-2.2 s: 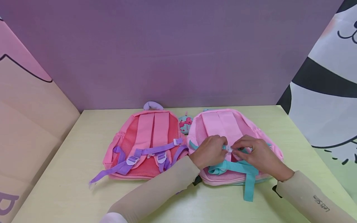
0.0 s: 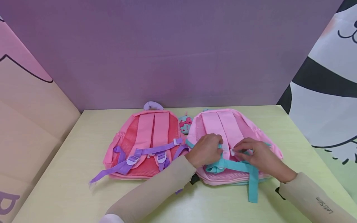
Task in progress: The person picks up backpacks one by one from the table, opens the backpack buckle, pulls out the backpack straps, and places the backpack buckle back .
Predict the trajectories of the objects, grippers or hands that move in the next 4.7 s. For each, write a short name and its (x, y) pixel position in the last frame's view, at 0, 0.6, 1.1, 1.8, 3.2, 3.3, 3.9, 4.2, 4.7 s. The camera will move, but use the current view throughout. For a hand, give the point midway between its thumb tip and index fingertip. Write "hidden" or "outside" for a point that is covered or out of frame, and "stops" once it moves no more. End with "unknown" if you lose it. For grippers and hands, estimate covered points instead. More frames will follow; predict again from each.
right hand: (240, 153) (235, 146) (236, 146) (234, 146) stops

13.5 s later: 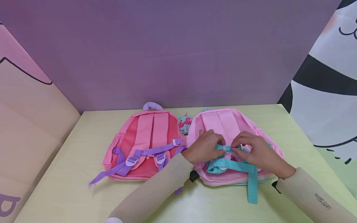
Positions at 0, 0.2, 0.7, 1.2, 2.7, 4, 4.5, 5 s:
right hand: (236, 149) (237, 149) (234, 150) (238, 150) (245, 149) (237, 149) stops

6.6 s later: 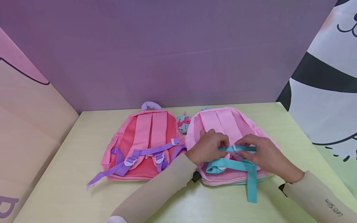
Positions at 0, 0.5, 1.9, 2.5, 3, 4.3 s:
right hand: (242, 149) (245, 149) (250, 149) (254, 148) (256, 148) (260, 146)

